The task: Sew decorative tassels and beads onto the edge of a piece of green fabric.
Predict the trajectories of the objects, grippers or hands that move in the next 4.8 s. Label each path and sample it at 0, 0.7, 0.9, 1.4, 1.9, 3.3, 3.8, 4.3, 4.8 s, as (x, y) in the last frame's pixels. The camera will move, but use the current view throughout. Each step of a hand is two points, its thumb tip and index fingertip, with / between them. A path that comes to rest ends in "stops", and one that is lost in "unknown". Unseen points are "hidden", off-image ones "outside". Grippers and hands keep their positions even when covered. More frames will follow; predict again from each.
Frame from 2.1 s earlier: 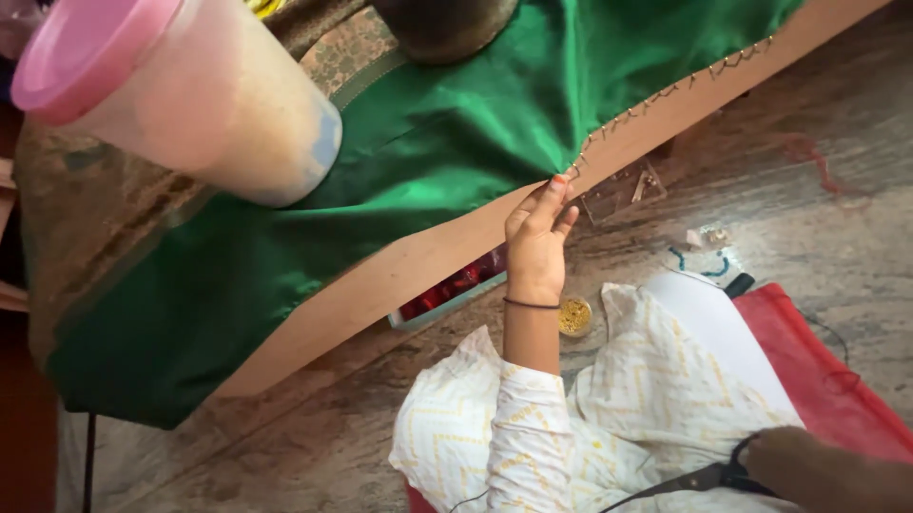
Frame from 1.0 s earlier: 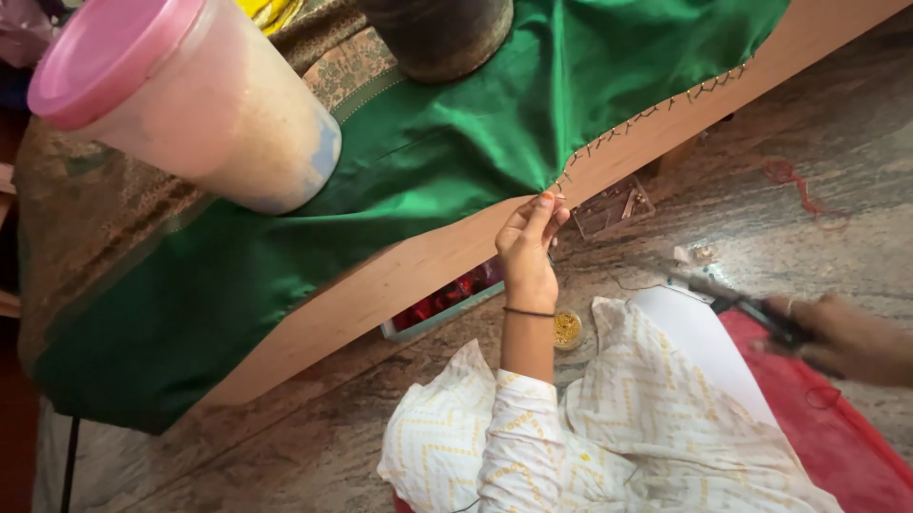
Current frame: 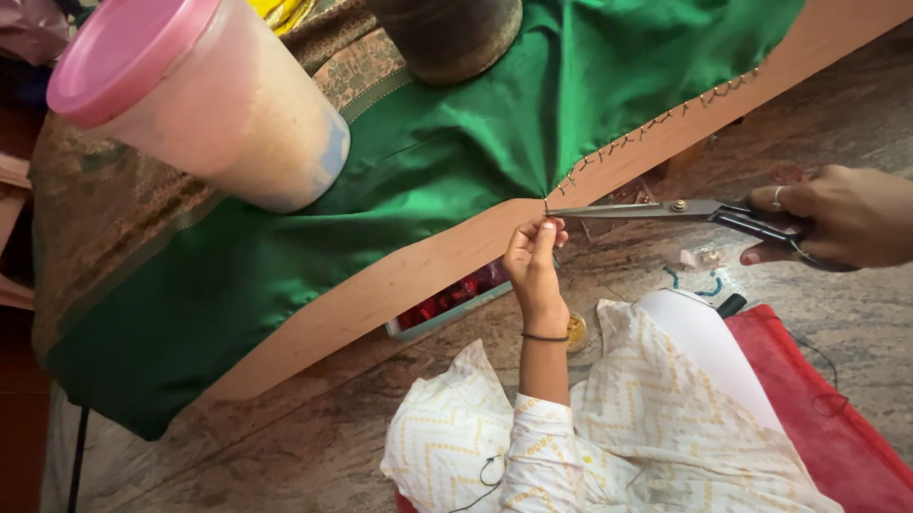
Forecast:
black-handled scissors: (706, 211) (709, 218) (759, 288) outside (703, 488) stops
needle with dark green thread: (548, 218) (551, 220) (547, 243) (558, 263) (589, 278) (635, 347) (668, 329) (678, 326) (591, 298)
left hand: (546, 223)/(551, 222) (547, 223)/(548, 223) (537, 218)/(536, 217) (554, 210)/(552, 204) (576, 225)/(575, 220) (540, 353)/(535, 353) (556, 317)/(553, 313) (573, 308)/(567, 306) (573, 301)/(587, 291)
right hand: (749, 264)/(775, 235) (759, 269)/(776, 247) (780, 337)/(783, 305) outside (601, 334)/(593, 290) (714, 332)/(711, 335) (783, 301)/(786, 302) (749, 307)/(744, 305) (607, 306)/(606, 297)

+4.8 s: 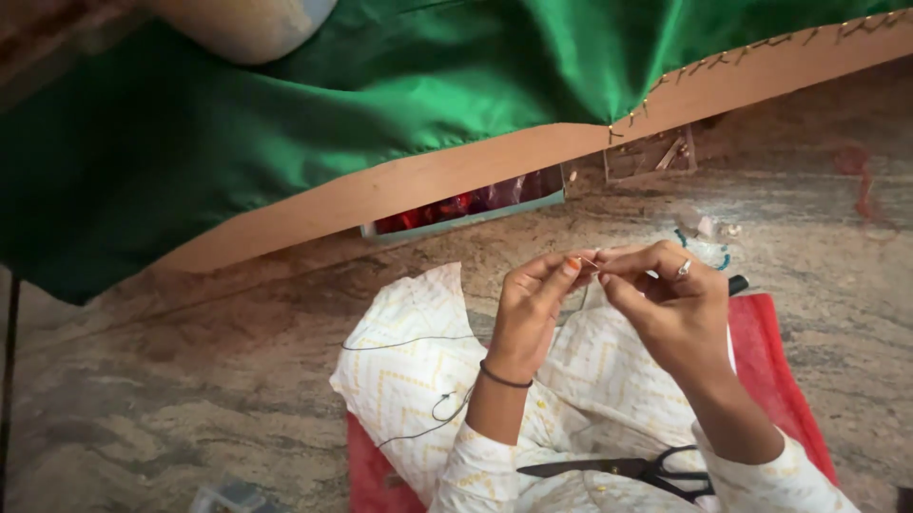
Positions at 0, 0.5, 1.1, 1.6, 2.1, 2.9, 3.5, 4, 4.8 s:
needle with dark green thread: (592, 268) (578, 287) (574, 291) (578, 287) (584, 284) (565, 332) (562, 336) (562, 336) (584, 201)
left hand: (571, 266)/(589, 259) (552, 279)/(574, 272) (547, 284)/(569, 278) (553, 279)/(576, 275) (558, 276)/(576, 273) (501, 256)/(568, 254) (500, 257)/(568, 263) (497, 259)/(564, 270) (538, 175)/(538, 158)
right hand: (607, 282)/(609, 273) (595, 304)/(597, 301) (590, 309)/(589, 302) (596, 305)/(595, 298) (602, 300)/(603, 292) (585, 347)/(583, 332) (580, 350)/(579, 333) (580, 350)/(579, 333) (592, 211)/(592, 202)

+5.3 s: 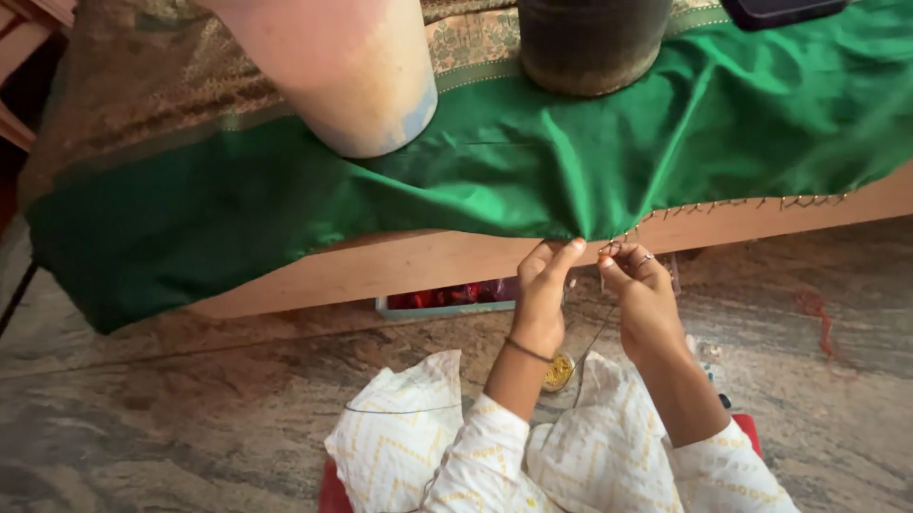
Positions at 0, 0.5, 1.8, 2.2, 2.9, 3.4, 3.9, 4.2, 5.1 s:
needle with dark green thread: (602, 265) (585, 251) (587, 250) (584, 249) (589, 250) (579, 224) (646, 288) (705, 350) (691, 286)
left hand: (577, 241)/(581, 241) (567, 240)/(571, 246) (573, 239)/(573, 252) (575, 238)/(574, 253) (577, 240)/(579, 249) (579, 238)/(584, 232) (592, 272)/(601, 264) (584, 250)/(594, 242) (599, 245)/(606, 236)
right hand: (604, 260)/(606, 254) (590, 255)/(593, 250) (592, 253)/(589, 249) (591, 255)/(591, 248) (590, 255)/(593, 249) (598, 227)/(610, 212) (737, 365)/(733, 373) (885, 502)/outside (769, 316)/(773, 320)

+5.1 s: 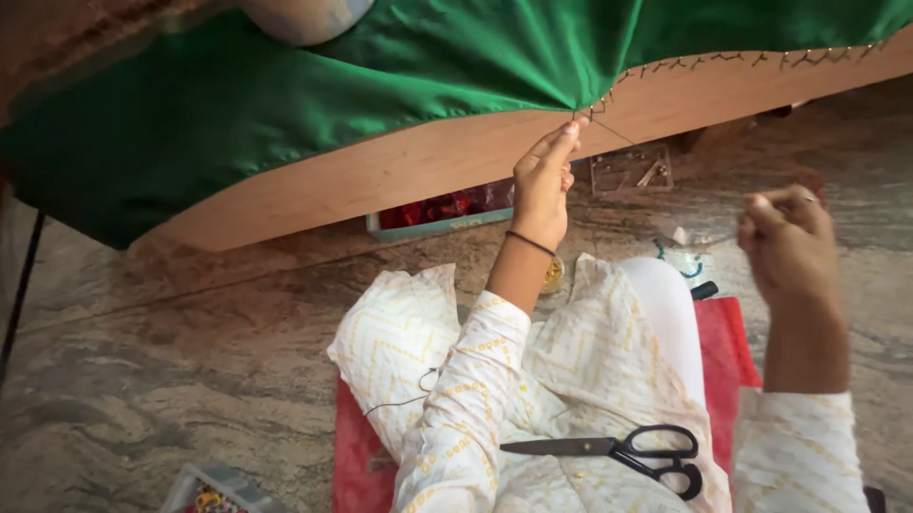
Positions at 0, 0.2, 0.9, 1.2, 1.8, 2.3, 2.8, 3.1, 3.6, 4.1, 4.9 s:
needle with dark green thread: (671, 171) (693, 183) (746, 233) (749, 240) (587, 161) (578, 207) (571, 203) (619, 256) (729, 297) (736, 314) (710, 311)
left hand: (572, 133)/(580, 125) (580, 127)/(586, 120) (587, 118)/(591, 115) (585, 125)/(593, 121) (576, 181)/(579, 177) (569, 231)/(562, 225) (561, 228)/(564, 222) (574, 241)/(577, 240) (655, 307)/(666, 311) (719, 332)/(729, 338) (698, 313)/(705, 318)
right hand: (754, 198)/(757, 201) (786, 229)/(790, 232) (849, 297)/(853, 301) (861, 310)/(863, 314) (733, 228)/(729, 210) (606, 199)/(591, 193) (589, 221)/(577, 205) (652, 327)/(647, 313) (799, 338)/(802, 339) (787, 331)/(789, 333) (776, 353)/(776, 347)

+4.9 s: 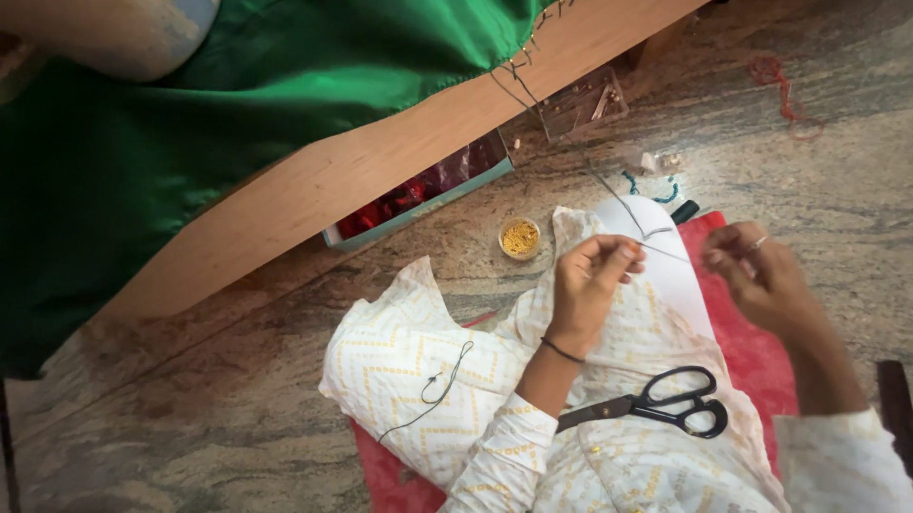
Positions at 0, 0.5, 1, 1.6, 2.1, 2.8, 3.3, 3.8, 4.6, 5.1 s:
needle with dark green thread: (645, 239) (596, 244) (572, 220) (573, 252) (452, 153) (430, 121) (454, 107) (447, 103) (440, 141) (434, 137)
left hand: (630, 249)/(639, 250) (581, 250)/(586, 250) (546, 220)/(550, 221) (459, 141)/(469, 142) (431, 146)/(436, 151) (403, 110)/(433, 124) (433, 101)/(431, 91) (432, 99)/(445, 102) (420, 150)/(417, 150) (422, 135)/(426, 139)
right hand: (717, 259)/(716, 252) (691, 258)/(683, 243) (712, 306)/(715, 307) (673, 255)/(674, 248) (454, 139)/(454, 128) (457, 149)/(438, 136) (468, 84)/(465, 89) (456, 96)/(452, 85) (469, 127)/(463, 130) (456, 137)/(452, 130)

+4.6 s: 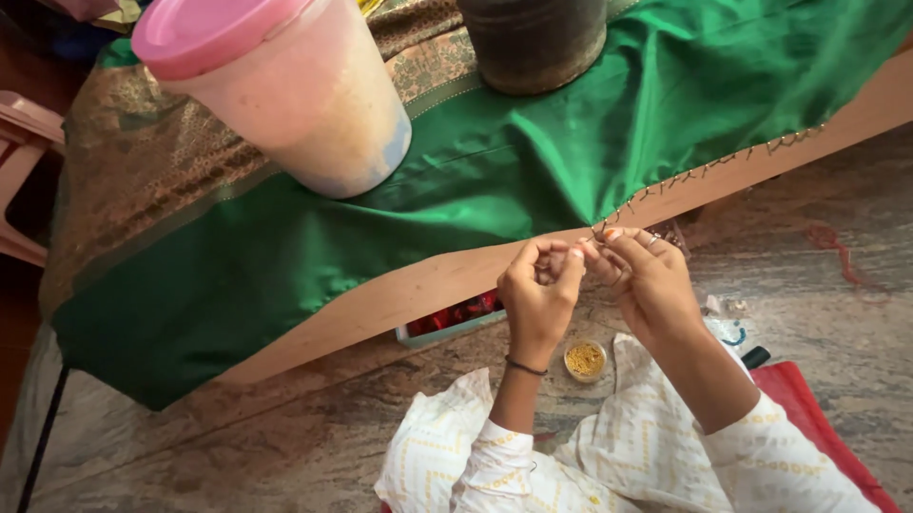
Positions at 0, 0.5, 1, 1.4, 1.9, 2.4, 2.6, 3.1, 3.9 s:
needle with dark green thread: (589, 242) (594, 239) (599, 226) (605, 224) (595, 229) (579, 246) (574, 249) (596, 246) (599, 222)
left hand: (576, 248)/(570, 247) (584, 237)/(584, 240) (587, 227)/(591, 223) (592, 226)/(590, 221) (584, 224)/(586, 226) (562, 253)/(559, 246) (562, 256)/(563, 256) (592, 253)/(596, 259) (585, 226)/(594, 225)
right hand: (614, 234)/(608, 235) (615, 242)/(614, 237) (606, 232)/(610, 225) (620, 215)/(617, 212) (597, 234)/(600, 216) (609, 244)/(609, 235) (614, 234)/(613, 236) (615, 223)/(613, 229) outside

